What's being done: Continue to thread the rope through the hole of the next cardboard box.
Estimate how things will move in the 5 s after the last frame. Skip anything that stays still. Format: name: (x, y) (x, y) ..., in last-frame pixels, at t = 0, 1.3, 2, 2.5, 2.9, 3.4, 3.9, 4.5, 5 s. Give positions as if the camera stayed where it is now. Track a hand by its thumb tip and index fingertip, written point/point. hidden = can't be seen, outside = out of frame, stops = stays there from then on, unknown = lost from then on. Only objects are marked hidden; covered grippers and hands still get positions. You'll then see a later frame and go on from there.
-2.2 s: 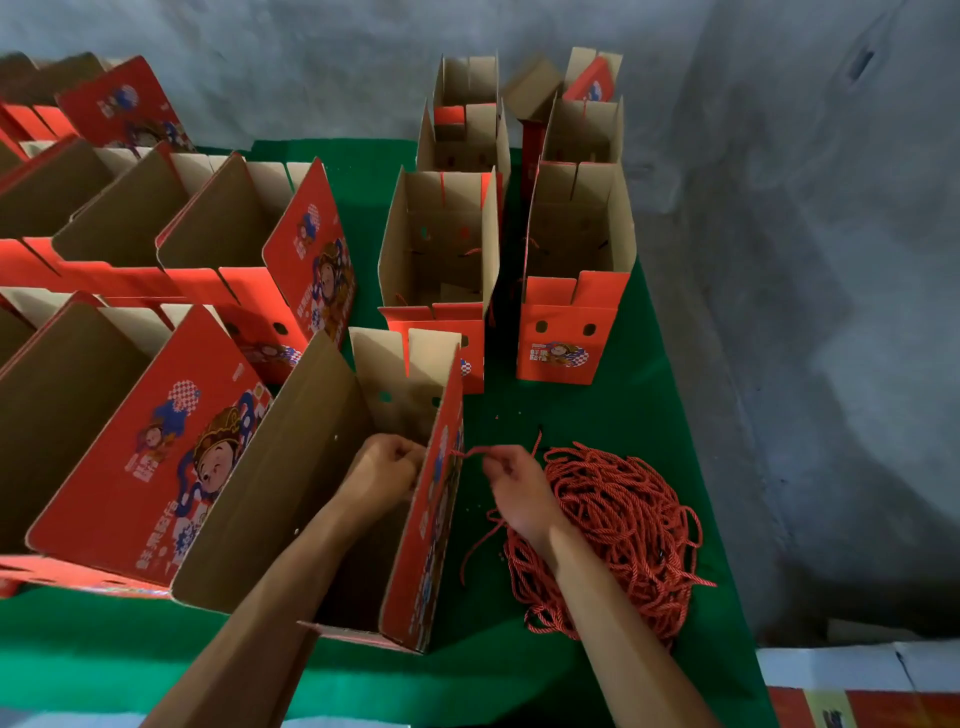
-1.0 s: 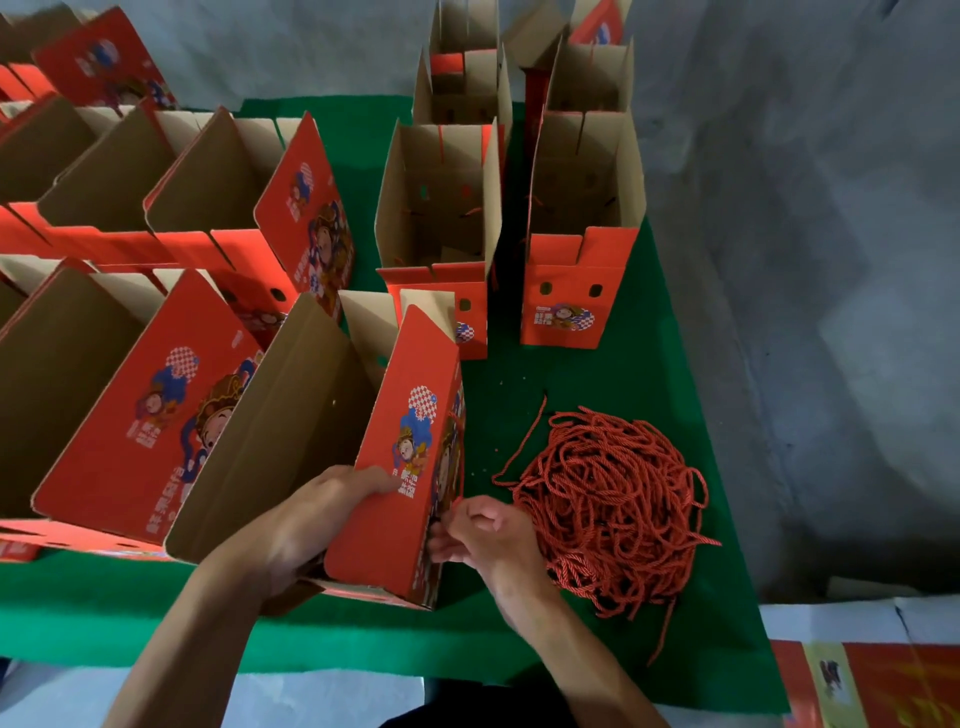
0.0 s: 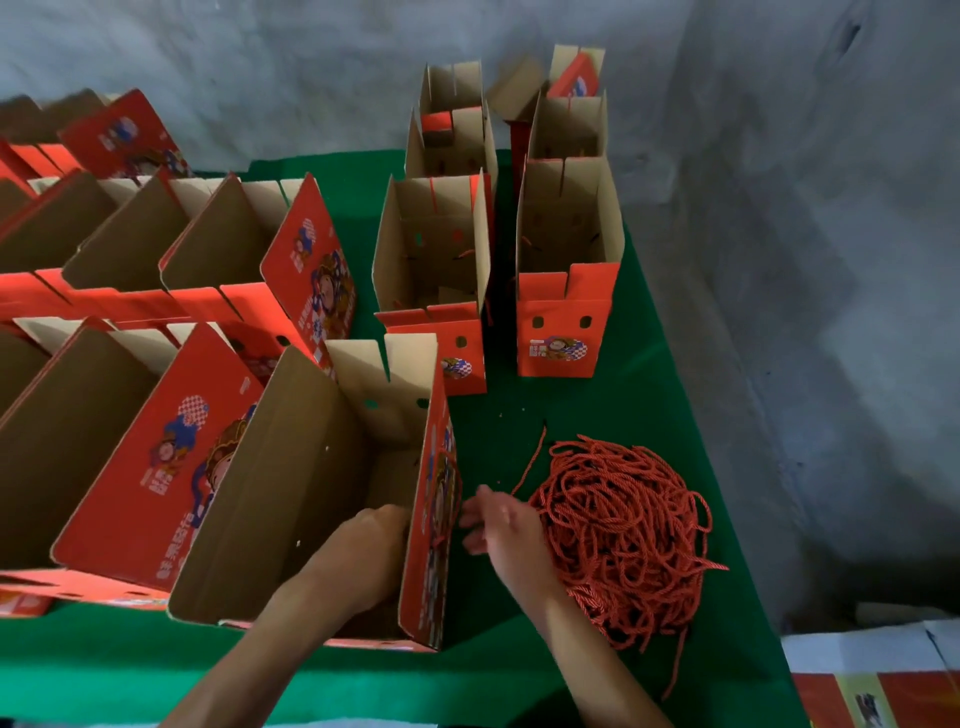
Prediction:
red cardboard gift box: (338, 495) (433, 476) (323, 529) (337, 526) (335, 524) (313, 527) (319, 520) stops
red rope handle: hidden hidden hidden (494, 502) (501, 482) (490, 520) (460, 509) (512, 475) (512, 473)
left hand: (428, 551)/(423, 530) (340, 479)/(351, 457) (412, 468)/(403, 483) (439, 432)/(452, 447) (421, 432)/(434, 445) (375, 420)/(395, 441) (367, 420)/(383, 442) (356, 408)/(414, 453) (413, 468)/(413, 471)
right hand: (474, 493)/(461, 523) (540, 448)/(538, 458) (510, 438)/(532, 469) (477, 560)/(518, 575) (469, 511)/(484, 499) (477, 501)/(483, 510) (441, 468)/(441, 473) (426, 459)/(420, 474) (442, 450)/(441, 461)

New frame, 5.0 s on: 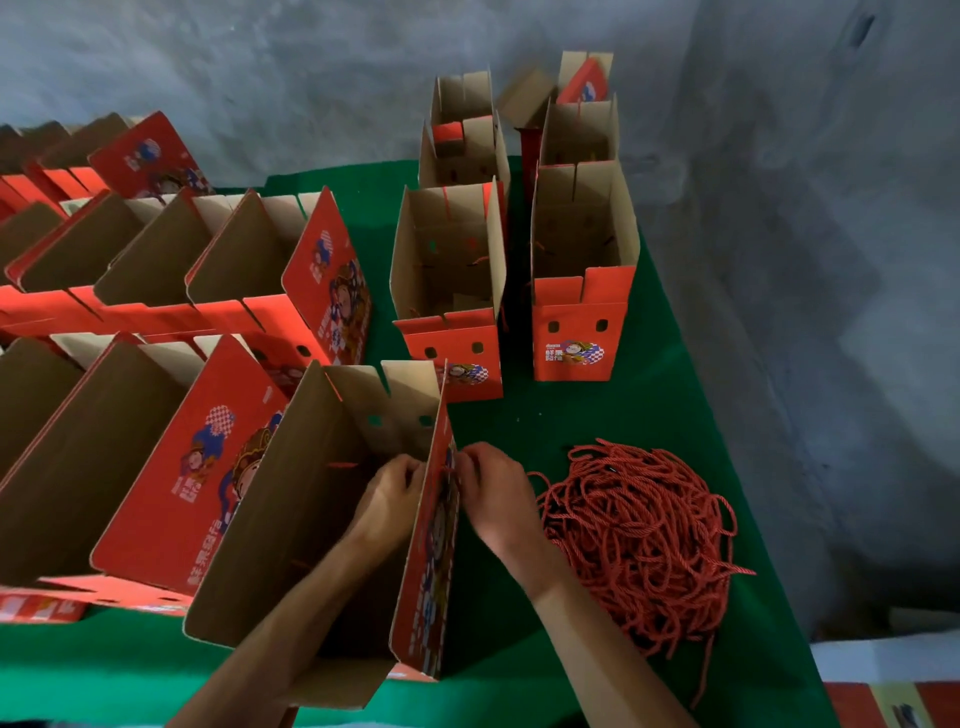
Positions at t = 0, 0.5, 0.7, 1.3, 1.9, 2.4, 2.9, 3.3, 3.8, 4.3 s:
red cardboard gift box: (345, 525) (346, 524) (343, 524) (328, 511) stops
red rope handle: (533, 477) (501, 499) (503, 498) (500, 500) (503, 509) (483, 520) (487, 515) (489, 517) (472, 497) (468, 508)
left hand: (434, 473)/(434, 476) (389, 421)/(413, 448) (448, 475)/(456, 476) (414, 478)/(413, 469) (398, 484)/(402, 505) (395, 484)/(401, 502) (394, 485)/(404, 510) (392, 487)/(400, 508) (392, 491)/(401, 515) (383, 492)/(392, 517)
right hand: (462, 455)/(460, 466) (529, 483)/(542, 494) (535, 490)/(550, 487) (508, 511)/(501, 524) (519, 560)/(527, 569) (596, 488)/(615, 468) (562, 508)/(564, 503) (546, 505)/(548, 498) (490, 482)/(493, 503) (467, 555)/(466, 533)

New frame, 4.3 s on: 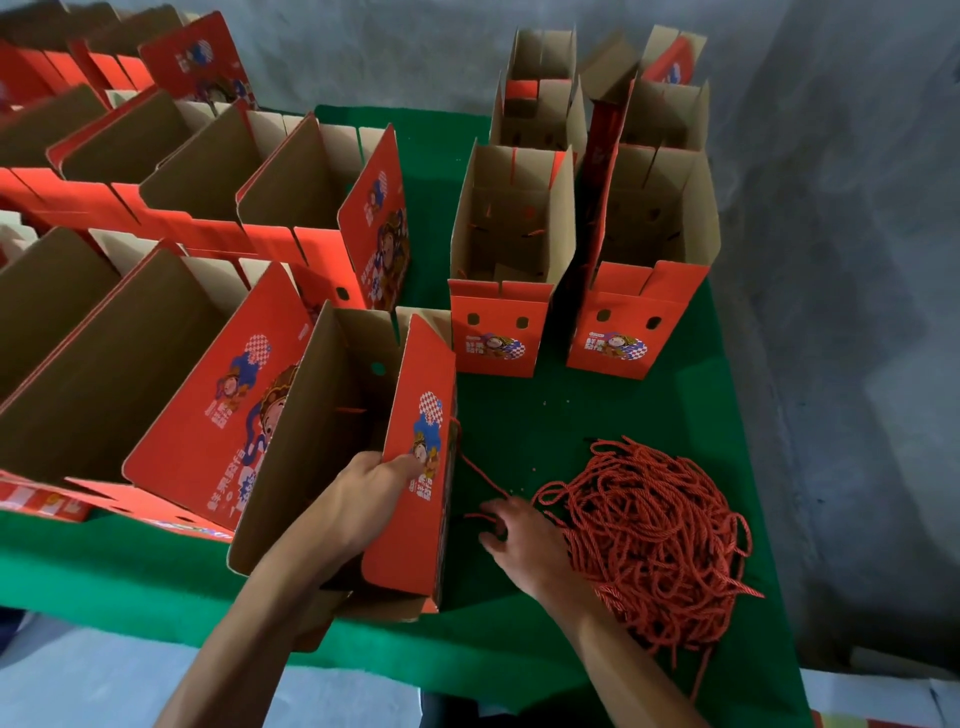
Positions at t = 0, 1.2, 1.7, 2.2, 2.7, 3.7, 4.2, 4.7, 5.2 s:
red cardboard gift box: (357, 462) (336, 456) (360, 457) (343, 442) (382, 397) (365, 368) (355, 380) (373, 385) (406, 380)
red rope handle: (487, 482) (452, 477) (458, 489) (463, 445) (469, 403) hidden hidden hidden hidden
left hand: (423, 453)/(426, 480) (363, 435)/(382, 460) (424, 457)/(446, 497) (424, 482)/(417, 464) (448, 434)/(464, 431) (439, 422)/(418, 389) (272, 379)/(248, 330) (277, 406)/(290, 376) (305, 396)/(314, 358)
right hand: (480, 528)/(480, 506) (427, 495)/(426, 500) (442, 496)/(438, 508) (417, 528)/(410, 489) (411, 507)/(433, 440) (373, 481)/(413, 416) (364, 481)/(405, 395) (382, 482)/(423, 396) (412, 479)/(451, 406)

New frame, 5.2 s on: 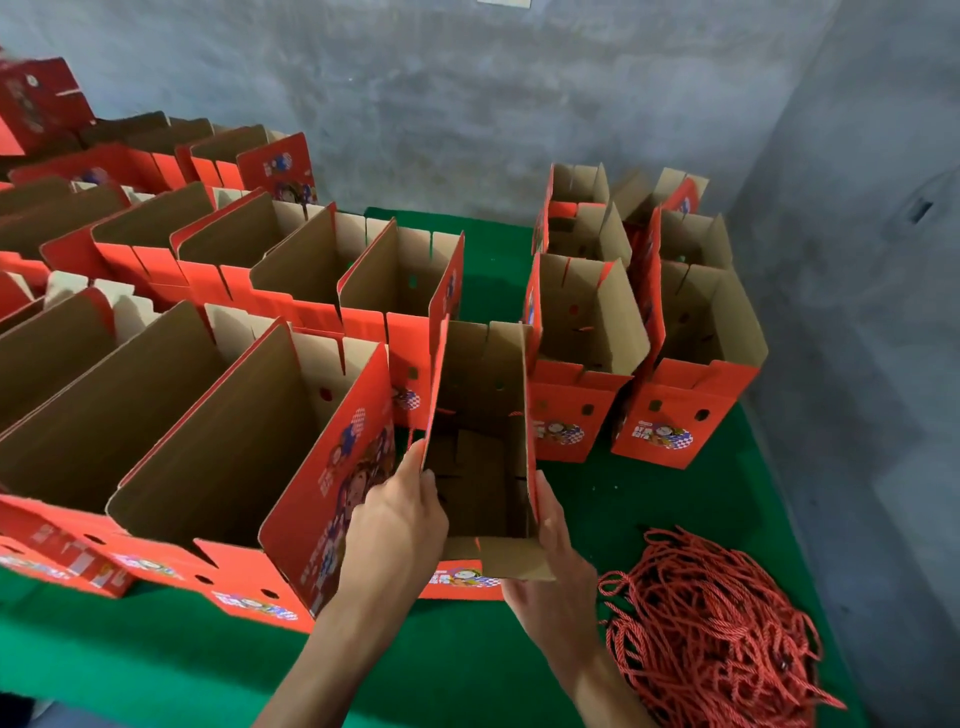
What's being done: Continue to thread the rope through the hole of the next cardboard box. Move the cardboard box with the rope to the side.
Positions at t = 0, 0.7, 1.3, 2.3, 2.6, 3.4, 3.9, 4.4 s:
red cardboard gift box: (480, 458) (500, 382) (500, 306) (504, 257) stops
red cardboard gift box: (401, 300) (401, 300) (401, 300) (465, 378) (474, 475) (430, 535) (433, 541) (424, 540)
red rope handle: hidden hidden hidden hidden hidden hidden (619, 572) (551, 512)
left hand: (425, 467)/(429, 431) (467, 375)/(455, 354) (456, 265)/(452, 250) (528, 331)/(510, 362) (547, 491)/(532, 514) (535, 447)/(536, 460) (527, 466)/(524, 452) (511, 460)/(502, 466)
right hand: (496, 558)/(534, 485) (512, 444)/(523, 432) (478, 361)/(484, 348) (513, 339)/(498, 340) (525, 367)/(504, 376) (572, 621)/(593, 617) (582, 613)/(596, 621) (546, 512)/(538, 515)

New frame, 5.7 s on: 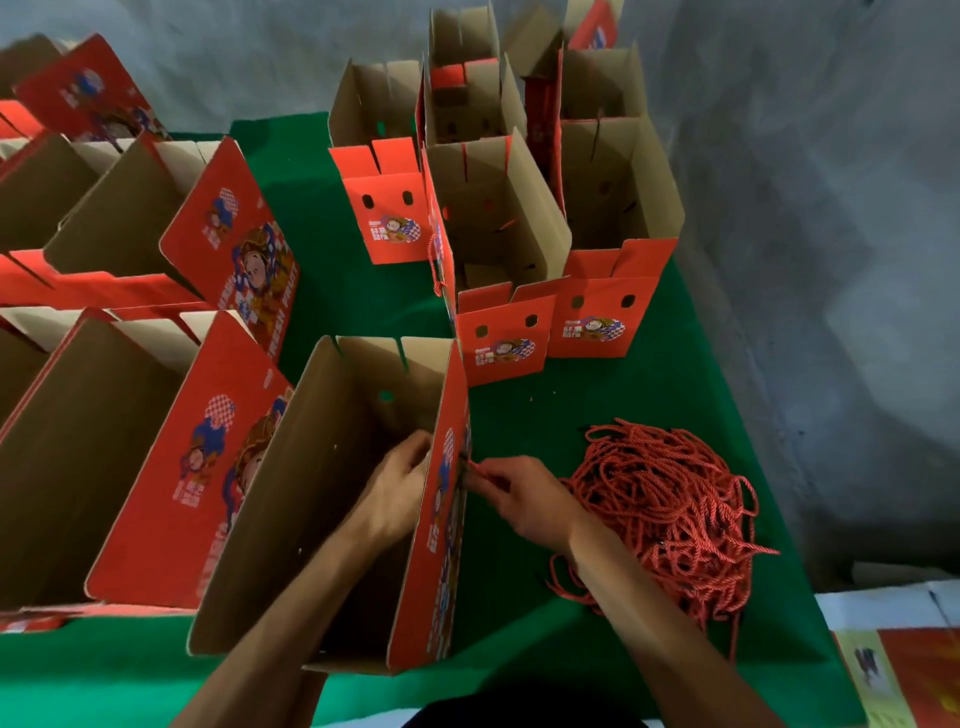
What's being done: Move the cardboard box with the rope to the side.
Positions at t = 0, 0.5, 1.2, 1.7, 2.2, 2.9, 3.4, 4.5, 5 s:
red cardboard gift box: (353, 503) (351, 497) (348, 490) (355, 493) (350, 495) (338, 493) (305, 446) (327, 443) (332, 444)
red rope handle: (480, 471) (473, 453) (487, 461) (468, 437) (478, 431) (486, 453) (462, 428) (448, 439) (449, 437)
right hand: (470, 479)/(480, 501) (464, 450)/(468, 472) (491, 479)/(526, 505) (462, 432)/(459, 452) (513, 397)/(488, 447) (470, 510)/(454, 489) (481, 473)/(480, 471) (428, 483)/(423, 486) (428, 488)/(428, 497)

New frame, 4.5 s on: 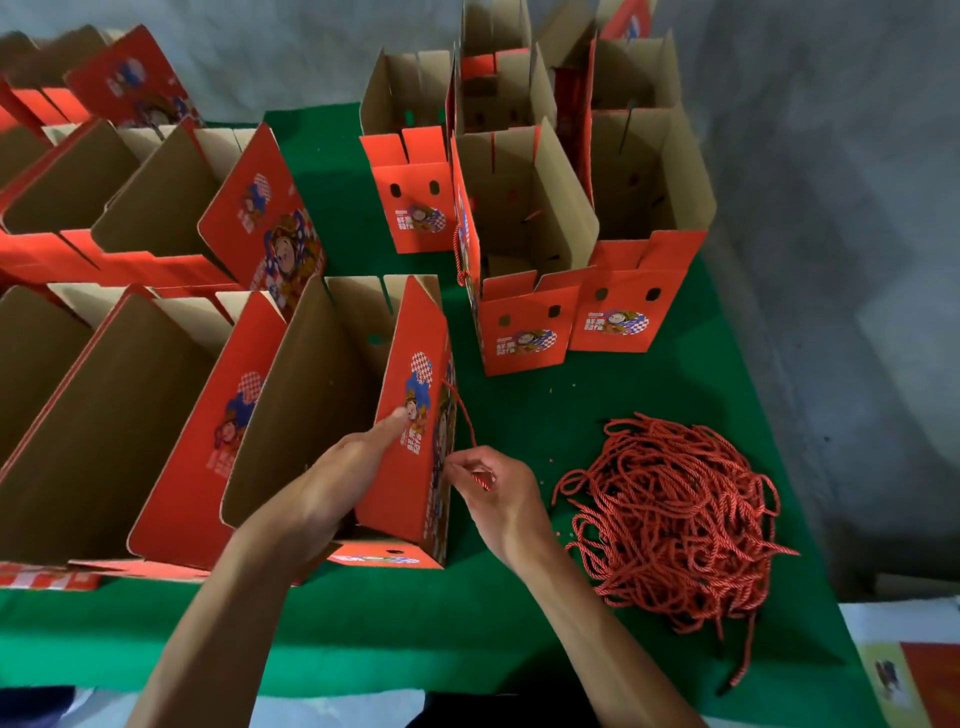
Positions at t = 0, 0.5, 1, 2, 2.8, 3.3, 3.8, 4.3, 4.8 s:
red cardboard gift box: (353, 420) (357, 422) (363, 423) (365, 431) (466, 409) (432, 482) (436, 464) (420, 451) (422, 460)
left hand: (407, 403)/(426, 436) (432, 460)/(439, 476) (455, 475)/(453, 461) (264, 410)/(327, 384) (489, 429)/(467, 421) (522, 417)/(515, 426) (521, 343)/(540, 391) (490, 414)/(486, 414) (524, 333)/(523, 357)
right hand: (447, 465)/(443, 469) (447, 470)/(447, 479) (451, 458)/(452, 454) (513, 485)/(517, 500) (635, 430)/(638, 443) (544, 433)/(537, 448) (524, 424)/(518, 442) (516, 413)/(506, 427) (624, 365)/(622, 369)

